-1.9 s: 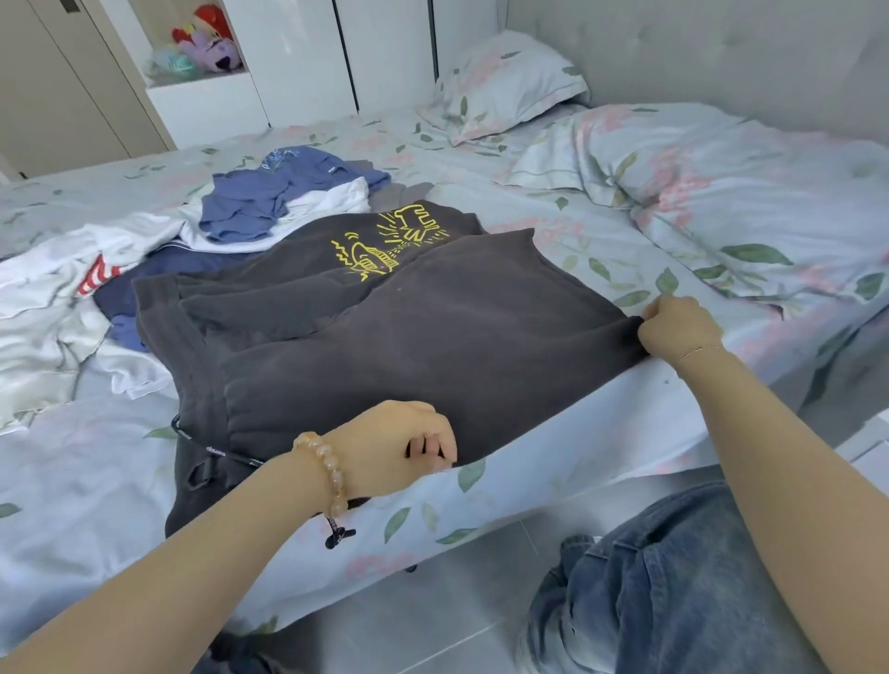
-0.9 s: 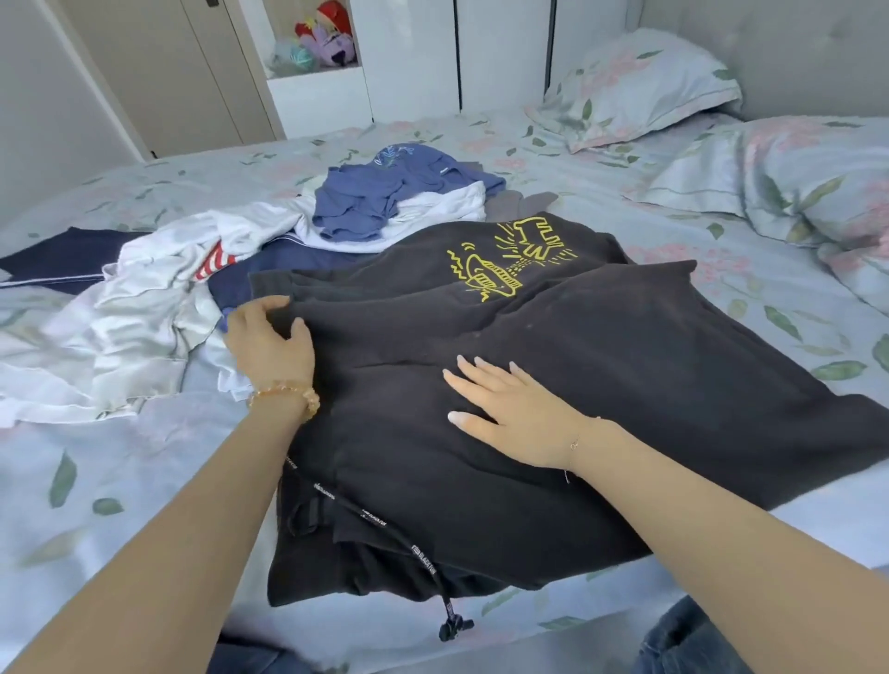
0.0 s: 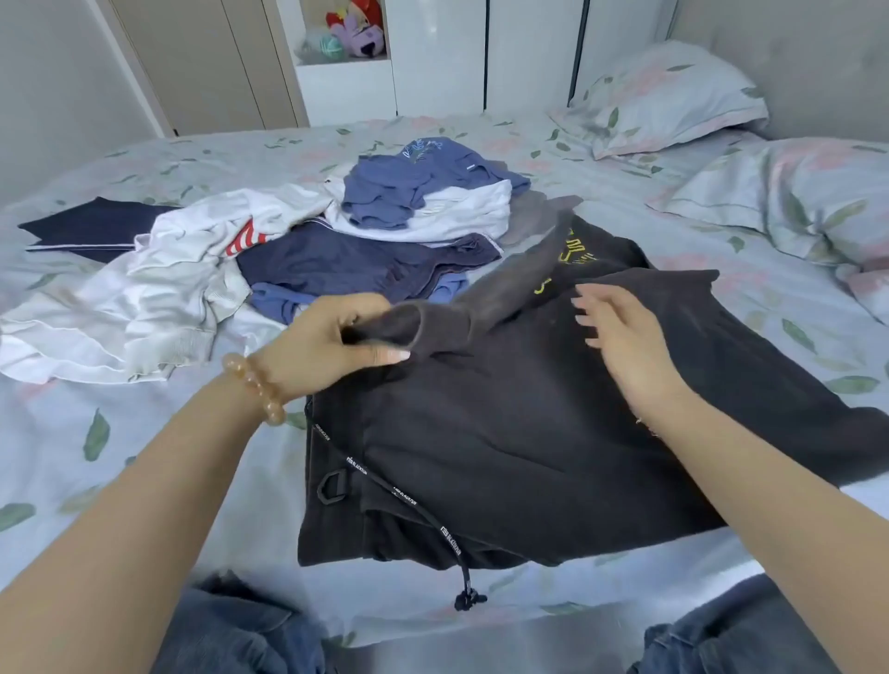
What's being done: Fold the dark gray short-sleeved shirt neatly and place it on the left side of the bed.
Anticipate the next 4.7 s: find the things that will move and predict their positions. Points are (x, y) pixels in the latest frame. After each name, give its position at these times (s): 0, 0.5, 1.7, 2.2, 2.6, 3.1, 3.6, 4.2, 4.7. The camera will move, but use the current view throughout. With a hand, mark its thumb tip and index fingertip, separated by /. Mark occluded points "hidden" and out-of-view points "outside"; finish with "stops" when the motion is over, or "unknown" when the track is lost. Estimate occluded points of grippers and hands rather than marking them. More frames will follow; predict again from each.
dark gray shorts with yellow print: (535, 410) (557, 407) (574, 421) (490, 396) (491, 412) (481, 403) (519, 405) (573, 465) (572, 455)
left hand: (414, 348)/(411, 335) (441, 483)/(458, 446) (333, 536)/(415, 499) (144, 447)/(241, 409) (394, 521)/(417, 425) (676, 430)/(703, 390) (726, 408)/(703, 389) (790, 380)/(785, 415) (692, 342)/(643, 325)
right hand: (588, 299)/(575, 289) (566, 330)/(602, 320) (586, 524)/(539, 448) (565, 444)/(512, 402) (688, 467)/(657, 400) (880, 407)/(800, 355) (842, 392)/(818, 402) outside/(849, 395) (802, 426)/(839, 441)

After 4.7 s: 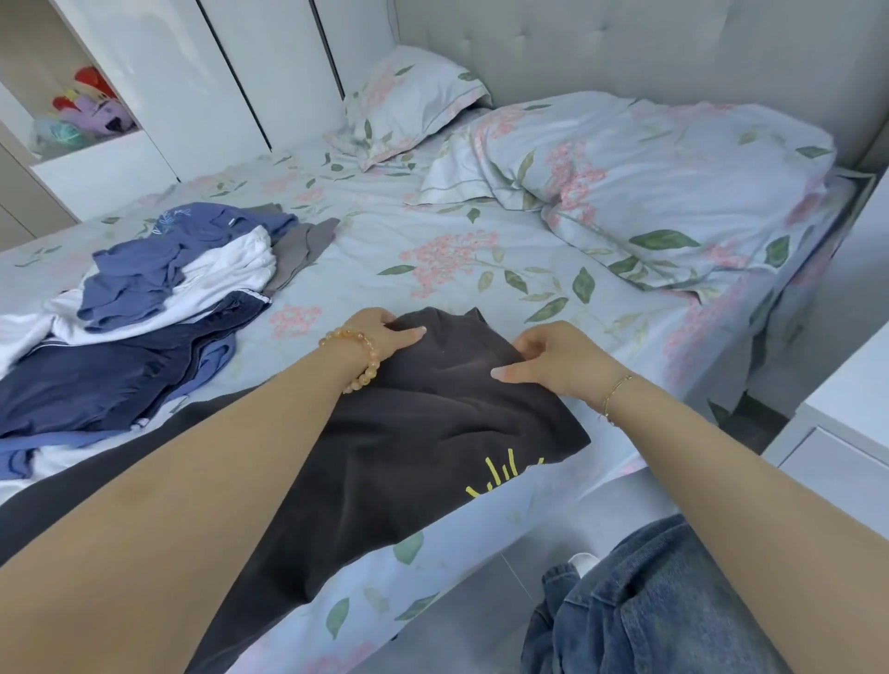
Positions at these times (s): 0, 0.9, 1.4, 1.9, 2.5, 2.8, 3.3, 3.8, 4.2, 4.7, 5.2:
dark gray shorts with yellow print: (340, 479) (298, 493) (274, 493) (296, 492) (333, 457) (344, 453) (341, 456) (348, 460) (349, 457) (360, 435) (265, 429)
left hand: (424, 327)/(395, 324) (334, 355)/(344, 355) (283, 353)/(279, 363) (323, 360)/(326, 355) (312, 296)/(309, 301) (338, 324)/(326, 339) (323, 346)/(320, 356) (314, 301)/(312, 312) (325, 325)/(305, 345) (347, 301)/(338, 294) (373, 502)/(345, 392)
right hand: (492, 372)/(516, 373) (444, 333)/(486, 328) (449, 275)/(457, 279) (378, 434)/(369, 377) (461, 275)/(482, 301) (412, 292)/(423, 287) (422, 305)/(450, 303) (428, 286)/(455, 296) (413, 294)/(432, 303) (426, 276)/(444, 272) (463, 363)/(474, 379)

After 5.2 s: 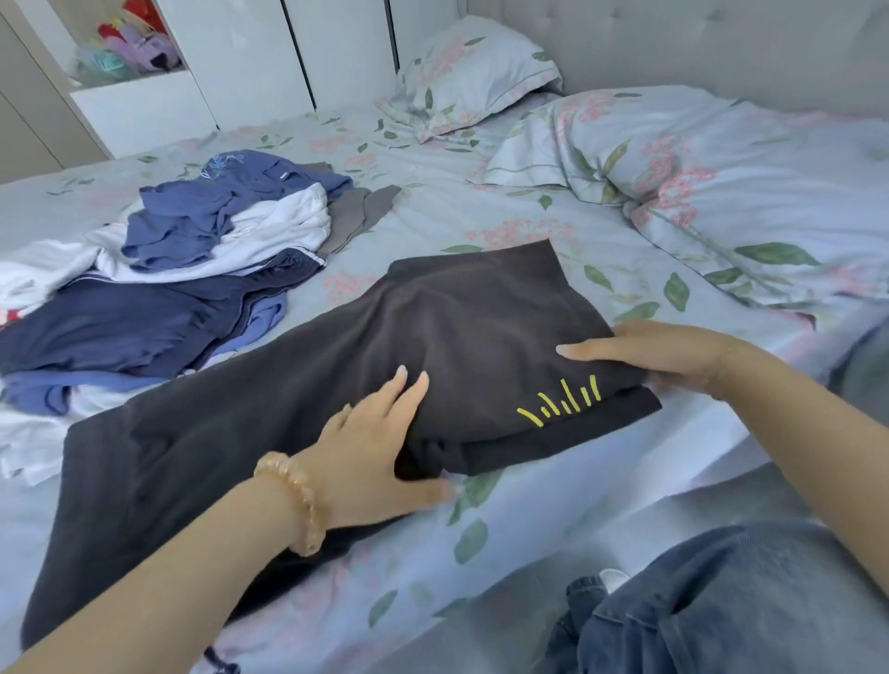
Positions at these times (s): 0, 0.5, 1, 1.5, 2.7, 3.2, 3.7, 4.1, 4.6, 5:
dark gray shorts with yellow print: (340, 396) (351, 408) (363, 414) (371, 422) (348, 439) (371, 411) (377, 427) (408, 420) (393, 431) (350, 441)
left hand: (465, 493)/(426, 368) (437, 504)/(448, 435) (416, 494)/(426, 484) (148, 491)/(106, 456) (83, 431)/(108, 455) (122, 455)/(57, 411) (415, 287)/(371, 289) (438, 274)/(441, 258) (503, 347)/(501, 305) (474, 375)/(482, 332)
right hand: (559, 355)/(560, 374) (637, 350)/(673, 370) (670, 365)/(701, 370) (447, 434)/(442, 383) (313, 477)/(298, 431) (338, 484)/(319, 419) (507, 329)/(511, 304) (574, 321)/(599, 306) (585, 259)/(570, 318) (540, 276)/(542, 299)

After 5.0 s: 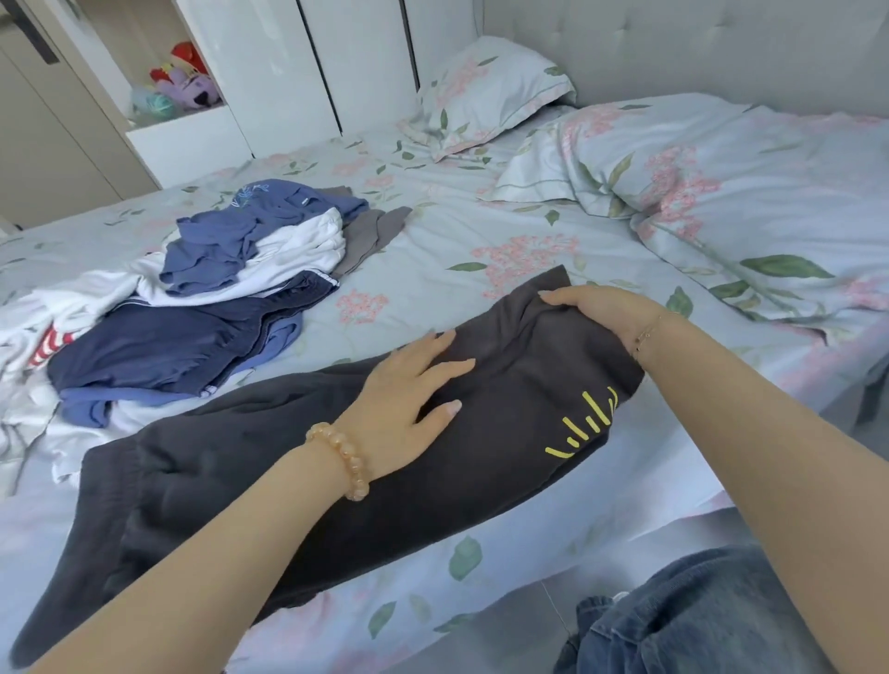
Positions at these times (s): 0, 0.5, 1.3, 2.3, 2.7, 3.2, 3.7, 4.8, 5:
dark gray shorts with yellow print: (347, 459) (276, 479) (268, 495) (259, 500) (214, 539) (174, 570) outside outside outside
left hand: (463, 397)/(475, 354) (100, 480)/(100, 466) (150, 483)/(124, 524) (132, 543)/(113, 551) (41, 516)/(38, 487) outside/(36, 623) outside outside outside
right hand: (533, 298)/(538, 320) (212, 334)/(220, 345) (283, 423)/(277, 381) (224, 429)/(226, 383) (153, 481)/(189, 477) (116, 500)/(146, 511) outside/(4, 511) outside outside

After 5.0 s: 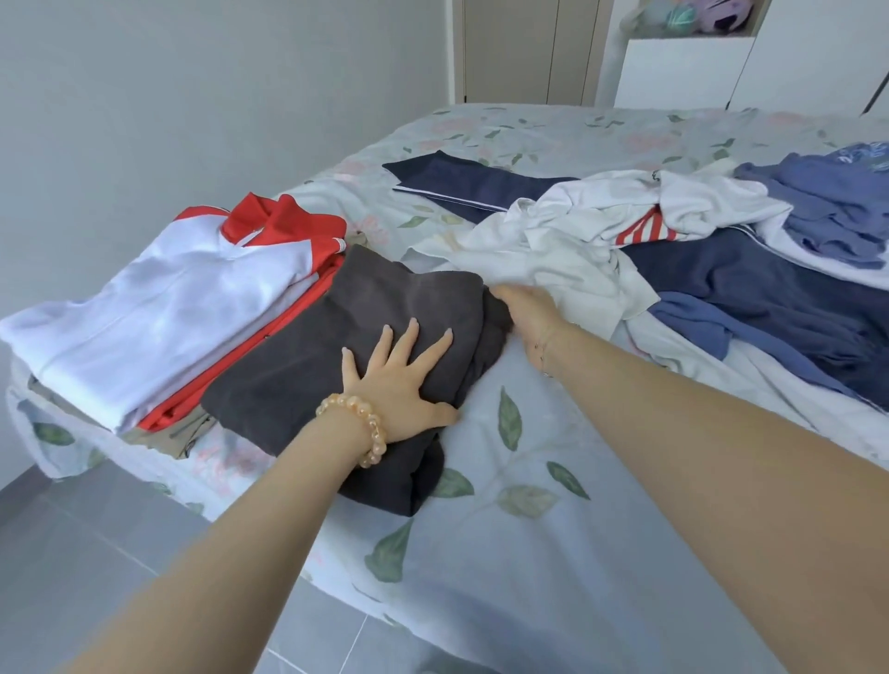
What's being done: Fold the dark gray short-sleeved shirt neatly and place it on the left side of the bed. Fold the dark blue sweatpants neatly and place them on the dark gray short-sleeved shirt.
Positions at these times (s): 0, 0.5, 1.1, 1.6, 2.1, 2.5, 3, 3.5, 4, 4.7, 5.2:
dark gray shorts with yellow print: (358, 361) (329, 329) stops
navy sweatpants with white stripes: (743, 285) (743, 285) (743, 285) (770, 284) (879, 319) outside outside outside outside outside outside
left hand: (457, 409)/(450, 328) (653, 408)/(627, 334) outside outside outside outside outside outside outside outside outside
right hand: (488, 293)/(482, 298) (693, 469)/(669, 405) outside outside outside outside outside outside unknown

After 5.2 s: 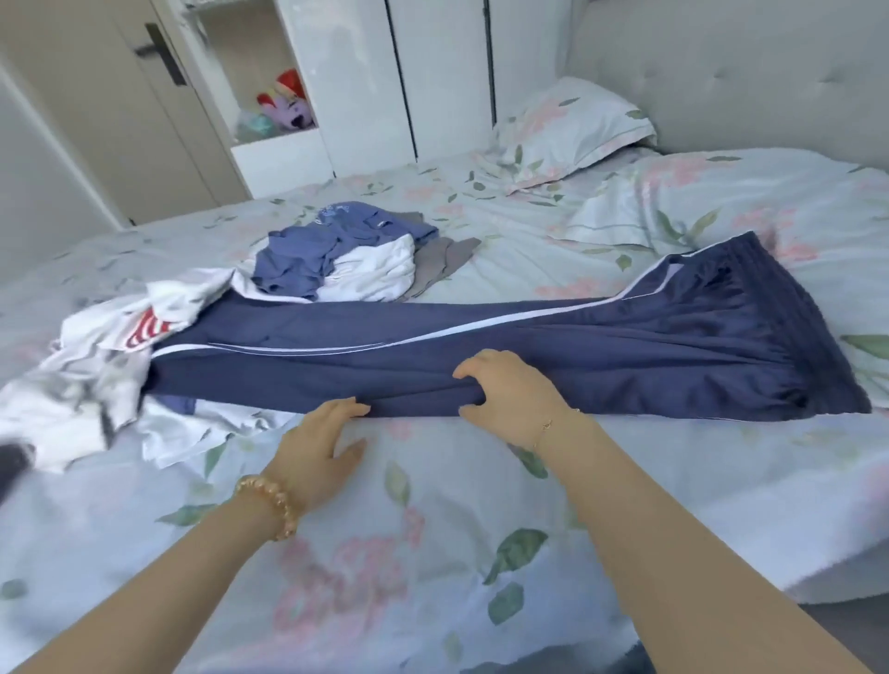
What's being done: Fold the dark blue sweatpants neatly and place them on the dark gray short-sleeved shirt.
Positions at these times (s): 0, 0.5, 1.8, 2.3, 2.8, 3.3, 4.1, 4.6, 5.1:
navy sweatpants with white stripes: (403, 354) (380, 358) (383, 424) (364, 447) (361, 456) (333, 454) (405, 453) (391, 460) (391, 460)
left hand: (367, 440)/(366, 410) (242, 412)/(258, 415) (112, 436)/(121, 431) outside (215, 544)/(211, 484) (440, 543)/(437, 460) (557, 544)/(586, 513) (438, 466)/(437, 418) (395, 410)/(394, 379)
right hand: (464, 399)/(454, 367) (316, 405)/(324, 398) (297, 589)/(291, 573) (335, 574)/(260, 556) (380, 568)/(313, 536) (636, 464)/(609, 417) (870, 396)/outside (548, 457)/(551, 405) (486, 388)/(495, 364)

